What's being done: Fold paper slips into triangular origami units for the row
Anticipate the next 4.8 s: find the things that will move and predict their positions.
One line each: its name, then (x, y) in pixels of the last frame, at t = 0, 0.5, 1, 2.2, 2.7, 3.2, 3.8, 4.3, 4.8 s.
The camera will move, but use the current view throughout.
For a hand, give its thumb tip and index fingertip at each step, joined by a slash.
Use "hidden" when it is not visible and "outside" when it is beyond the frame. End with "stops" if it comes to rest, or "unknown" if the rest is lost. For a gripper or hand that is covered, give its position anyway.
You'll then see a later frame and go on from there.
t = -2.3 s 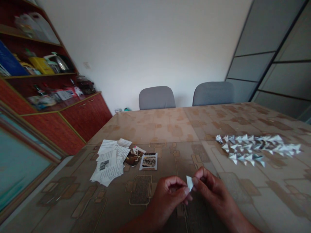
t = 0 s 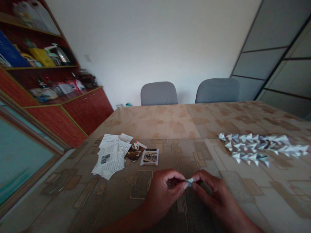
small folded printed paper slip: (190, 182) (191, 190) (190, 180) (189, 182) (190, 184) (188, 186) stops
left hand: (187, 183)/(187, 186) (189, 188)/(187, 193) (188, 178)/(185, 179) (187, 187)/(188, 185) (189, 189)/(188, 185) (187, 189)/(187, 190) (184, 189)/(184, 191) (185, 188)/(182, 187) (186, 189)/(182, 187)
right hand: (192, 183)/(191, 189) (192, 181)/(194, 192) (193, 182)/(194, 187) (195, 187)/(193, 188) (195, 186)/(193, 187) (194, 188)/(193, 192) (194, 187)/(195, 189) (195, 187)/(193, 187) (195, 184)/(197, 190)

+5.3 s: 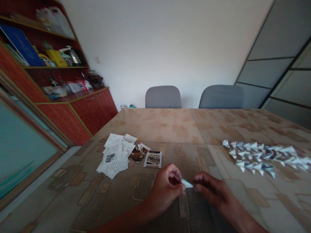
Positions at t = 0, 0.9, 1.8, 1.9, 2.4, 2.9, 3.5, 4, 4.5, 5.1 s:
small folded printed paper slip: (187, 184) (189, 178) (186, 176) (184, 174) (182, 176) (182, 177) (184, 174) (184, 174) (184, 177) (182, 174)
left hand: (185, 189)/(181, 181) (188, 183)/(186, 176) (186, 175)/(181, 177) (184, 173)/(179, 176) (182, 176)/(180, 179) (181, 173)/(179, 177) (184, 178)/(182, 175) (183, 177)/(179, 175) (181, 174)/(180, 178) (179, 174)/(178, 176)
right hand: (195, 185)/(195, 190) (192, 182)/(195, 191) (190, 181)/(189, 187) (191, 180)/(189, 181) (186, 175)/(185, 181) (187, 174)/(183, 178) (188, 170)/(188, 177) (188, 171)/(188, 178) (186, 174)/(184, 175) (185, 178)/(183, 176)

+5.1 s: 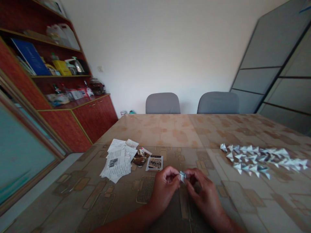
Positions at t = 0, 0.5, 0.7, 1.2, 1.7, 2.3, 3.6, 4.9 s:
left hand: (180, 177)/(179, 179) (182, 178)/(184, 177) (183, 179)/(183, 178) (184, 179)/(182, 176) (182, 176)/(183, 173) (182, 175)/(184, 173) (183, 175)/(184, 176) (184, 175)/(185, 176)
right hand: (186, 180)/(184, 179) (186, 177)/(186, 177) (186, 178)/(187, 177) (187, 175)/(188, 176) (189, 176)/(185, 179) (188, 178)/(185, 176) (191, 182)/(185, 182) (192, 175)/(188, 173)

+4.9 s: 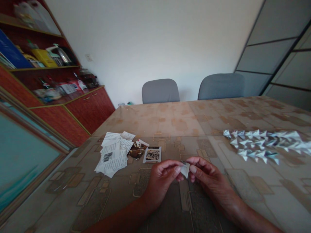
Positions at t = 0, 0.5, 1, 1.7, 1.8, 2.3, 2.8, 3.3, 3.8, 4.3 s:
left hand: (183, 167)/(184, 167) (182, 167)/(184, 168) (182, 167)/(184, 166) (185, 173)/(184, 167) (186, 174)/(184, 166) (184, 171)/(184, 167) (181, 170)/(179, 169) (181, 178)/(184, 171) (182, 174)/(184, 171) (184, 172)/(183, 166)
right hand: (192, 166)/(188, 164) (192, 167)/(188, 164) (193, 166)/(189, 164) (189, 169)/(188, 170) (190, 168)/(187, 170) (188, 171)/(186, 171) (184, 177)/(182, 171) (188, 173)/(185, 172) (192, 174)/(187, 173) (191, 174)/(186, 177)

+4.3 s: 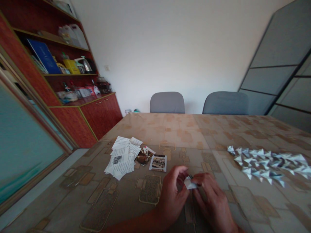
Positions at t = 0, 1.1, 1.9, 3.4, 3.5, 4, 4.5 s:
small folded printed paper slip: (190, 184) (190, 183) (187, 183) (193, 185) (194, 184) (195, 187) (195, 189)
left hand: (189, 183)/(189, 176) (185, 186)/(188, 177) (190, 182)/(189, 180) (190, 181)/(193, 179) (190, 181)/(193, 176) (196, 192)/(192, 181) (198, 198)/(193, 182)
right hand: (196, 185)/(191, 187) (196, 185)/(192, 184) (194, 188)/(191, 191) (199, 184)/(194, 182) (199, 184)/(194, 182) (198, 187)/(195, 187) (197, 188)/(195, 191)

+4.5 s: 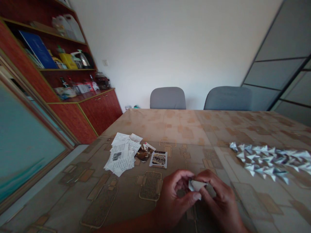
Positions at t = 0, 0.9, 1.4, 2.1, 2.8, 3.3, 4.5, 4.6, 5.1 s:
left hand: (200, 195)/(194, 179) (195, 189)/(193, 185) (193, 189)/(192, 184) (193, 188)/(192, 185) (194, 188)/(193, 181) (189, 185)/(191, 185) (191, 177)/(191, 181) (191, 178)/(192, 182) (193, 182)/(194, 187)
right hand: (199, 185)/(197, 188) (201, 186)/(195, 185) (198, 188)/(192, 184) (199, 186)/(194, 186) (197, 186)/(191, 184) (195, 185)/(189, 183) (196, 181)/(195, 188) (196, 182)/(195, 188) (194, 182)/(194, 184)

